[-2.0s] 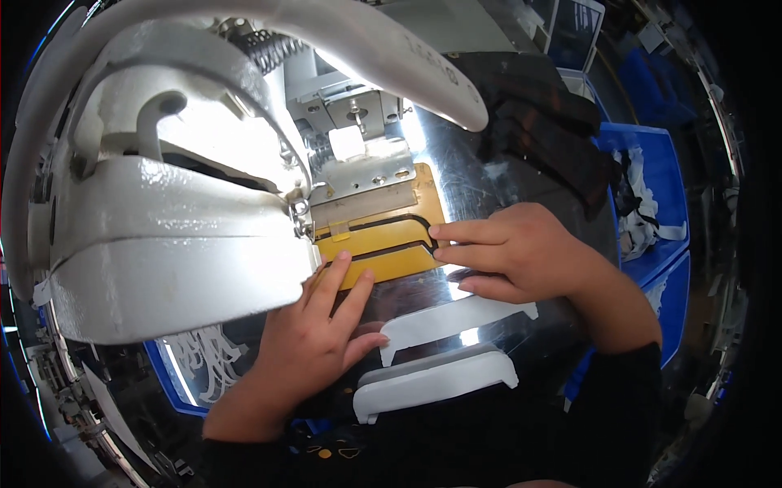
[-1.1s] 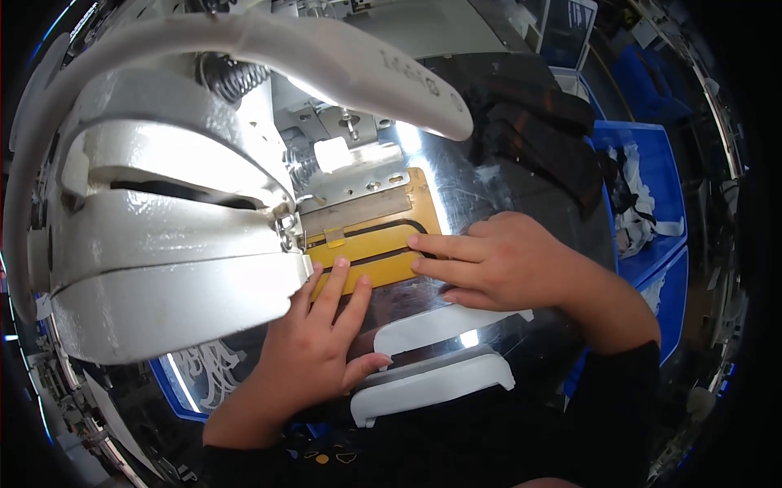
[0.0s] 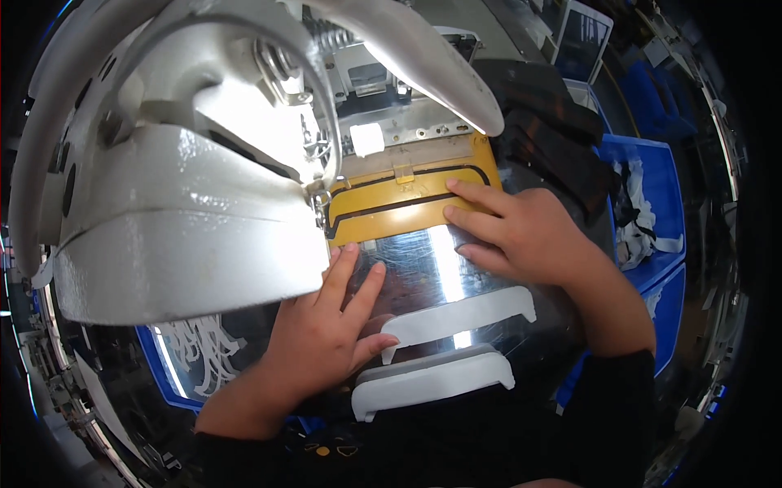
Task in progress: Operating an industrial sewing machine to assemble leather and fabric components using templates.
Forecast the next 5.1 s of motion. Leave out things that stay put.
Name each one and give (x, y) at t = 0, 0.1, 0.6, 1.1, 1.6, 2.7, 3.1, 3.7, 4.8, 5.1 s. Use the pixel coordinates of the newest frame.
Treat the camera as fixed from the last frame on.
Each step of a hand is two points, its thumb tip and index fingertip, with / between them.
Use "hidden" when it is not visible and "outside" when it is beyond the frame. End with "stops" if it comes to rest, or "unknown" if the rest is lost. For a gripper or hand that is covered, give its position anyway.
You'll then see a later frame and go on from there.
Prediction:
yellow hinged sewing template: (407, 195) (406, 190) (405, 189) (399, 198) (390, 209) (339, 216) (332, 220) (322, 215) (322, 223) (323, 239)
left hand: (391, 341)/(375, 270) (381, 330)/(357, 262) (375, 317)/(333, 254) (364, 307)/(320, 254) (363, 308)/(330, 256) (356, 305)/(321, 254) (356, 307)/(313, 251) (355, 310)/(307, 242) (361, 331)/(308, 250) (368, 350)/(313, 272)
right hand: (470, 250)/(459, 217) (471, 246)/(457, 211) (473, 246)/(457, 212) (471, 258)/(451, 218) (469, 264)/(446, 230) (460, 270)/(434, 235) stops

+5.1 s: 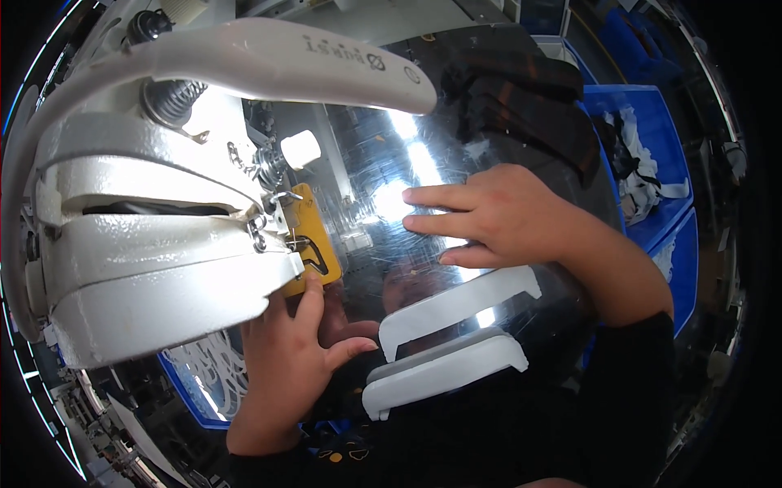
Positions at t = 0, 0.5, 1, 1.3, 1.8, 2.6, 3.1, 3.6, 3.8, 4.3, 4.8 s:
yellow hinged sewing template: (308, 246) (320, 249) (319, 245) (321, 244) (370, 234) (405, 209) (399, 219) (399, 218) (408, 207) stops
dark plaid fabric piece with white backing: hidden hidden hidden hidden hidden (408, 218) (403, 223) (414, 223) (426, 331) (156, 373) hidden
left hand: (373, 348)/(308, 280) (388, 357)/(347, 280) (403, 356)/(366, 276) (400, 352)/(364, 275) (399, 345)/(372, 283) (387, 326)/(340, 270) (385, 320)/(339, 266) (390, 316)/(341, 260) (400, 337)/(382, 304) (155, 406)/(157, 398) (202, 344)/(188, 340)
right hand: (453, 256)/(419, 225) (452, 253)/(421, 224) (451, 243)/(447, 220) (452, 241)/(451, 219) (453, 230)/(472, 198) (483, 201)/(486, 189) (456, 254)/(470, 231) (477, 225)/(481, 214) (499, 323)/(503, 327) (497, 215)/(492, 193) (483, 219)/(476, 194)

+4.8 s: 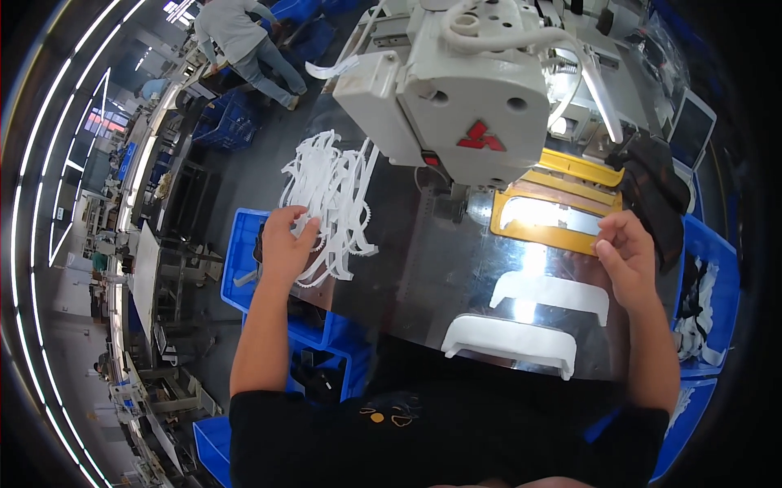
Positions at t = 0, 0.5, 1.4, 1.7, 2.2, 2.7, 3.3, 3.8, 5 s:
white notched strip: hidden (319, 197) (511, 289) (514, 292) (553, 216) (555, 214) (553, 216) (551, 213) (557, 208)
left hand: (314, 221)/(301, 211) (313, 197)/(308, 198) (493, 296)/(483, 297) (490, 284)/(479, 290) (495, 276)/(506, 233) (492, 268)/(485, 218) (482, 265)/(485, 224) (481, 258)/(486, 227) (499, 285)/(498, 276)
right hand: (597, 247)/(600, 229) (590, 259)/(592, 238) (562, 306)/(571, 256) (556, 306)/(556, 283) (596, 232)/(600, 249) (602, 231)/(620, 231) (600, 241)/(618, 235) (590, 245)/(590, 225) (570, 258)/(567, 238)

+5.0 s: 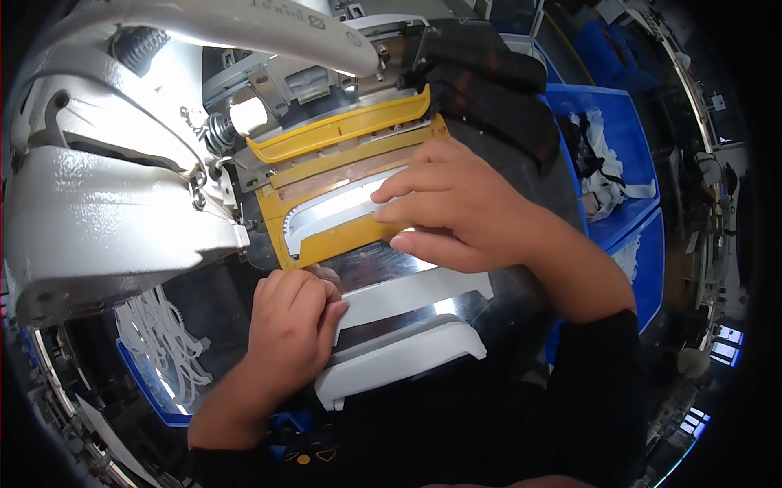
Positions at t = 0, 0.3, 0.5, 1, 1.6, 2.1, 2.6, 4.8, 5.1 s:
white curved fabric piece: (407, 293) (382, 301) (375, 298) (495, 236) (513, 108) (353, 205) (339, 209) (359, 206) (351, 206)
left hand: (341, 307)/(331, 303) (347, 305)/(332, 302) (359, 314)/(335, 309) (359, 326)/(361, 305) (355, 337)/(365, 307) (312, 291)/(296, 262) (316, 288)/(299, 249) (301, 298)/(283, 260) (307, 285)/(292, 243)
right hand: (401, 245)/(384, 223) (384, 312)/(373, 289) (383, 318)/(376, 296) (499, 226)/(485, 204) (476, 100)/(482, 102) (323, 211)/(334, 196) (322, 216)/(332, 196) (472, 202)/(449, 191) (416, 223)/(390, 205)

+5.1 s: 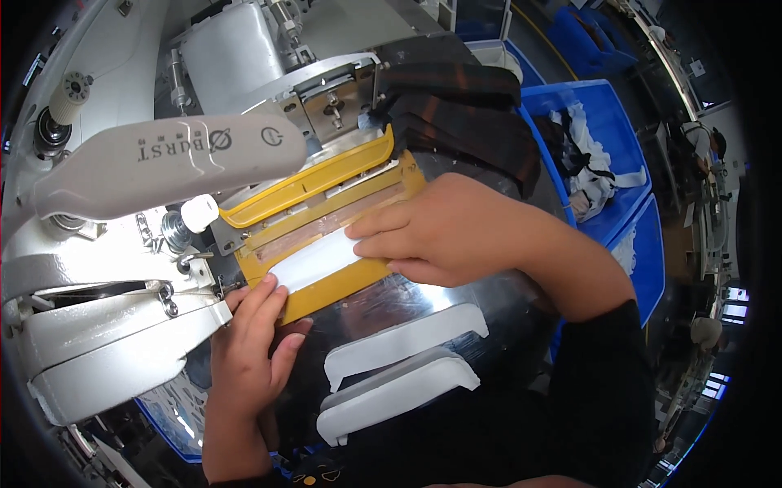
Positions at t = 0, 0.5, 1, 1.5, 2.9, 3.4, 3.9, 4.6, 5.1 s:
white curved fabric piece: (332, 251) (346, 243) (346, 243) (346, 243) hidden hidden hidden hidden hidden
dark plaid fabric piece: hidden (445, 117) (459, 115) (332, 260) (330, 251) (346, 240) stops
left hand: (299, 333)/(278, 295) (298, 342)/(275, 315) (303, 342)/(279, 314) (293, 332)/(279, 315) (300, 338)/(284, 301) (307, 332)/(283, 292) (307, 340)/(273, 293) (303, 353)/(269, 310) (295, 348)/(277, 316)
right hand: (396, 265)/(368, 251) (433, 121)/(450, 110) (459, 104)/(463, 93) (321, 254)/(321, 245) (329, 247)/(353, 226) (401, 220)/(431, 211) (430, 231)/(454, 222) (461, 246)/(447, 234) (469, 118)/(434, 144)

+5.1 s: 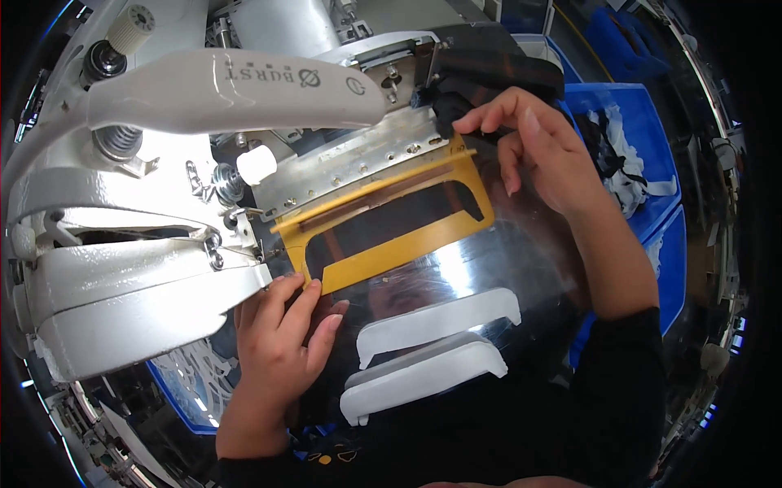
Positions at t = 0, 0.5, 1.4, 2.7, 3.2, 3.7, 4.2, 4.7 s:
yellow hinged sewing template: (382, 220) (329, 245) (326, 249) (365, 194) (359, 188) (359, 190) (352, 201) (322, 219)
left hand: (326, 322)/(311, 288) (349, 324)/(321, 281) (365, 339)/(323, 276) (389, 343)/(361, 276) (342, 314)/(293, 264) (340, 309)/(294, 260) (341, 315)/(293, 264) (334, 316)/(283, 261)
right hand: (521, 103)/(484, 127) (452, 264)/(433, 222) (437, 289)/(406, 257) (430, 242)/(415, 210) (411, 225)/(412, 201) (406, 226)/(409, 205) (408, 235)/(404, 217) (401, 241)/(382, 225)

